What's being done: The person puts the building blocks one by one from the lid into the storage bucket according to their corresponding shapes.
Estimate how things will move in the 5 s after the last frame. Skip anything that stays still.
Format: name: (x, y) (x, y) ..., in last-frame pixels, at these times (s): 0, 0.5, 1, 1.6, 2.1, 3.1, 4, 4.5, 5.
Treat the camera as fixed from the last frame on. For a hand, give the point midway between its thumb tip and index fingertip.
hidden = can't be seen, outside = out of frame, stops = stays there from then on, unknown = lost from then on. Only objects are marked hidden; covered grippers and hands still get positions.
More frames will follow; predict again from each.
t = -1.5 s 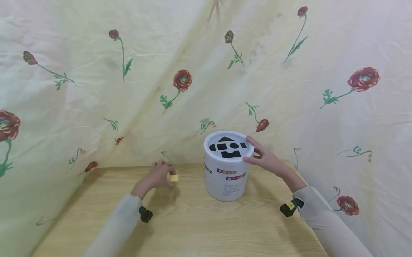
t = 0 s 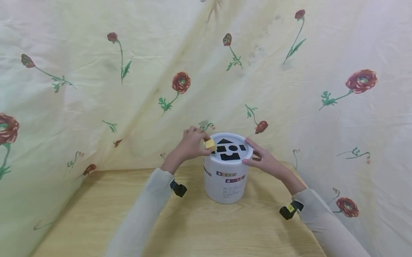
small yellow cube block: (210, 145) (217, 144) (220, 146) (220, 146) (220, 146) (220, 147) (221, 147) hidden hidden
left hand: (217, 147) (225, 146) stops

